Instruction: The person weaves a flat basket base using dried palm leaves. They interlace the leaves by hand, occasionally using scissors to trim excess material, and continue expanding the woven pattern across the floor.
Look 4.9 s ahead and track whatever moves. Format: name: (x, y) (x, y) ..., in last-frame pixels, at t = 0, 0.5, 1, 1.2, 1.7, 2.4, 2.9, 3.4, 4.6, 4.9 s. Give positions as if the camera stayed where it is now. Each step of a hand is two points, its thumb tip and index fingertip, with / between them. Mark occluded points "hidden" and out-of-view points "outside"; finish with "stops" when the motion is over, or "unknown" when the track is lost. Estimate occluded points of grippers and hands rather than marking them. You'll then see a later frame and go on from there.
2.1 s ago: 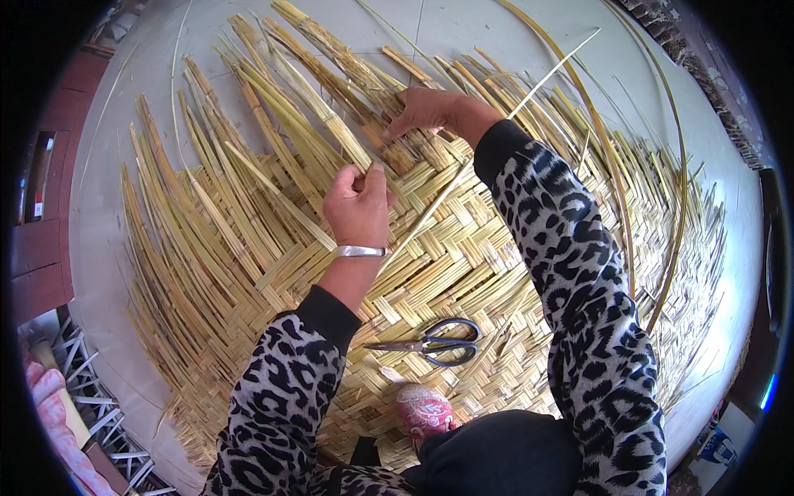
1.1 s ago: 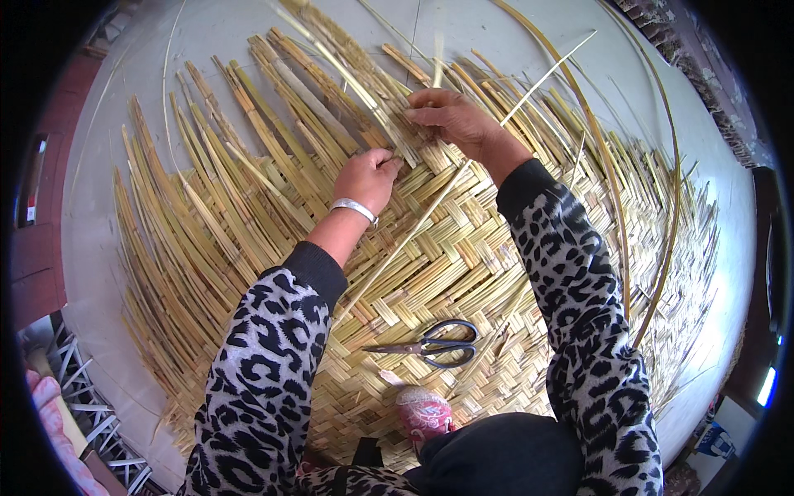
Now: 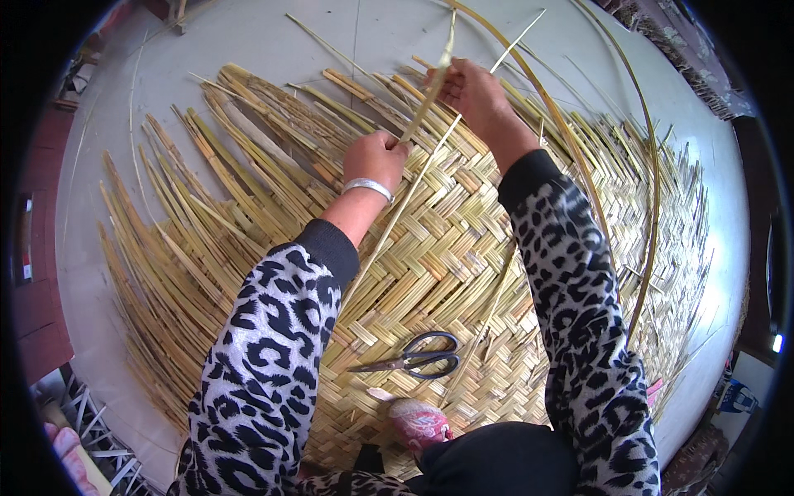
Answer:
long pale palm strip: (407, 198) (407, 198) (407, 198) (407, 198) (407, 198) (407, 198) (407, 198) (407, 198) (293, 411) (269, 410)
thin tapered palm strip: (438, 77) (331, 80) (319, 103) (320, 97) (300, 49) (449, 49) (451, 46) (452, 30) hidden hidden
left hand: (411, 147)/(395, 151) (383, 139)/(379, 149) (376, 135)/(374, 149) (382, 133)/(377, 146) (399, 149)/(395, 143) (405, 179)/(400, 162) (409, 180)/(399, 155) (410, 181)/(400, 157) (331, 366)/(327, 362) (300, 366)/(300, 362)
right hand: (455, 60)/(438, 68) (379, 91)/(386, 92) (381, 121)/(380, 115) (385, 120)/(387, 109) (391, 121)/(392, 107) (416, 131)/(418, 123) (426, 109)/(434, 105) (445, 106)/(447, 103) (355, 331)/(350, 327) (384, 263)/(376, 258)

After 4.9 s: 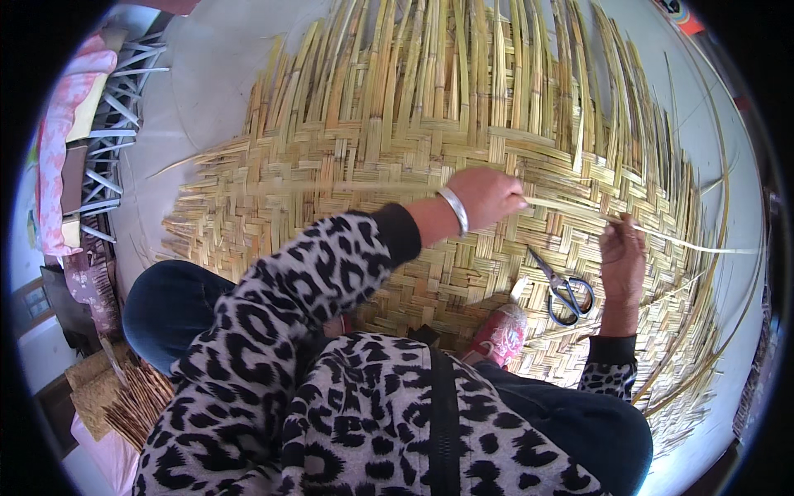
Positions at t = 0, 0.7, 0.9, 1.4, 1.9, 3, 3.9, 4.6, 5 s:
black-handled scissors: (558, 285) (558, 285) (558, 285) (568, 306) (612, 240) (199, 187) (361, 256) stops
long pale palm strip: (527, 200) (414, 174) (388, 195) (339, 190) (296, 187) (165, 184) (222, 190) (271, 190) (263, 203)
cut palm strip piece: hidden hidden hidden hidden hidden hidden hidden (337, 175) (314, 164)
left hand: (525, 204)/(513, 202) (300, 170)/(298, 167) (301, 176)/(301, 173) (240, 153)/(242, 150) (224, 146)/(226, 149) (181, 168)/(186, 173) (308, 181)/(320, 191) (304, 197)/(306, 192) (268, 181)/(274, 184)
right hand: (627, 225)/(624, 218) (591, 274)/(590, 273) (572, 304)/(581, 288) (585, 325)/(592, 311) (639, 262)/(640, 236) (187, 179)/(206, 196) (329, 188)/(339, 179) (365, 170)/(367, 155) (385, 211)/(387, 199)

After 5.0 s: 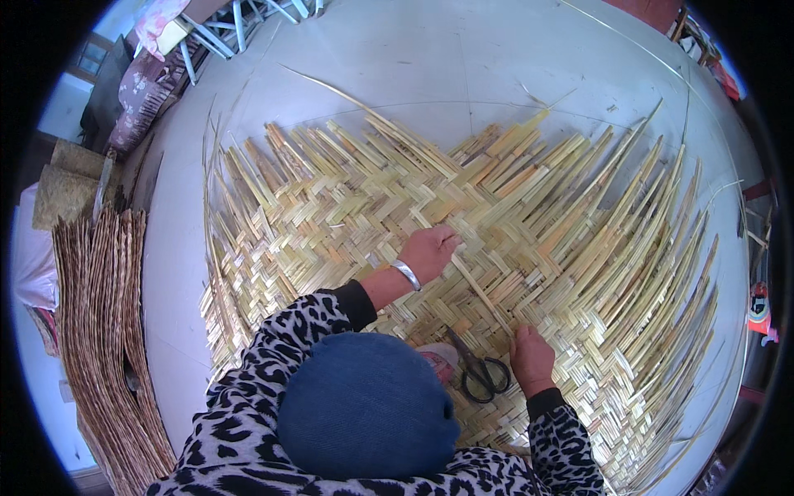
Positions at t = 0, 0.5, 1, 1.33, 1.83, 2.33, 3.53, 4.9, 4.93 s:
long pale palm strip: (481, 293) (487, 295) (498, 266) (494, 235) (456, 126) hidden (670, 341) (565, 393) (565, 393)
cut palm strip piece: (512, 277) (500, 243) (486, 208) (504, 193) hidden hidden hidden hidden hidden
left hand: (458, 240)/(454, 243) (471, 259)/(469, 267) (467, 249)/(473, 256) (488, 237)/(495, 245) (370, 20)/(362, 15) unknown
right hand: (513, 342)/(521, 335) (517, 337)/(518, 333) (531, 321)/(537, 317) (517, 305)/(523, 303) (629, 302)/(646, 277) (678, 378)/(683, 360) (715, 384)/(708, 374) (604, 455)/(597, 454) (605, 456)/(598, 455)

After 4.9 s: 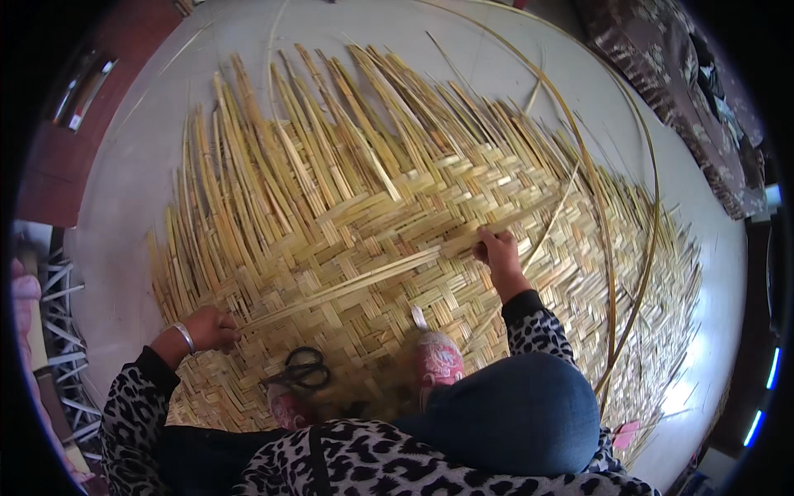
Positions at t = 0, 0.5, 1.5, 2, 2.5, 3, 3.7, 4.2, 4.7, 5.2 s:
long pale palm strip: (368, 278) (330, 278) (342, 292) stops
wide yellow-green palm strip: hidden hidden (249, 191) (266, 184) (260, 150) (199, 44) hidden (135, 13) (316, 184) (333, 244)
left hand: (238, 338)/(232, 345) (206, 342)/(203, 353) (250, 270)/(249, 272) (280, 179)/(275, 186) (262, 135)/(264, 137) (181, 10)/(196, 8) unknown
right hand: (483, 228)/(478, 237) (470, 219)/(472, 226) (479, 218)/(480, 226) (474, 229)/(466, 241) (473, 243)/(465, 251) (461, 242)/(457, 250) unknown

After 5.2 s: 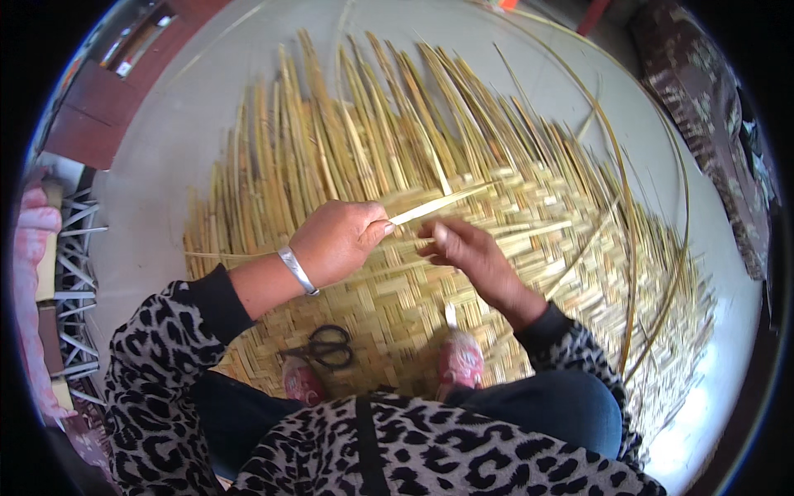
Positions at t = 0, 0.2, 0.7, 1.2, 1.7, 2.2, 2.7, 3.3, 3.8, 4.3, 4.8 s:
long pale palm strip: (391, 269) (391, 269) (391, 269) (391, 269) (457, 255) (474, 254) (482, 247) (458, 239) (446, 230) (276, 173) (280, 193)
wide yellow-green palm strip: (397, 219) (416, 238) (408, 284) (453, 274) (466, 270) hidden hidden hidden hidden hidden hidden
left hand: (393, 228)/(378, 234) (403, 252)/(396, 263) (333, 302)/(324, 316) (411, 274)/(406, 268) (408, 275)/(413, 262) (423, 281)/(415, 286) (435, 272)/(428, 281) (392, 268)/(383, 277) (377, 258)/(369, 262) (277, 186)/(281, 189) (277, 204)/(280, 204)
right hand: (441, 235)/(427, 231) (477, 203)/(454, 208) (498, 259)/(490, 263) (498, 257)/(496, 258) (521, 241)/(519, 239) (535, 229)/(537, 234) (536, 221)/(537, 227) (523, 218)/(529, 223) (518, 208)/(523, 212) (482, 179)/(475, 187) (362, 184)/(365, 178)

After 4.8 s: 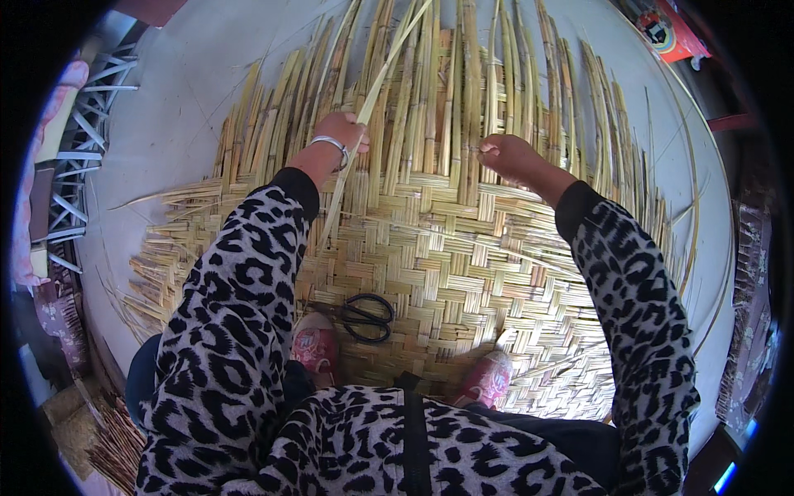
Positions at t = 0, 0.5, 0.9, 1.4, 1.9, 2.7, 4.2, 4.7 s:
long pale palm strip: (365, 114) (355, 108) (360, 117) (357, 110) (356, 111) (350, 134) (439, 98) (454, 168)
left hand: (362, 126)/(364, 128) (349, 117)/(345, 118) (361, 126)/(359, 126) (353, 124)/(350, 122) (358, 118)/(361, 122) (365, 118)/(369, 122) (376, 131)/(379, 132) (346, 151)/(340, 156)
right hand: (481, 158)/(482, 150) (468, 142)/(482, 147) (473, 144)/(481, 135) (460, 142)/(462, 127) (441, 127)/(449, 125) (420, 105)/(428, 118) (448, 92)/(443, 93) (532, 181)/(524, 183)

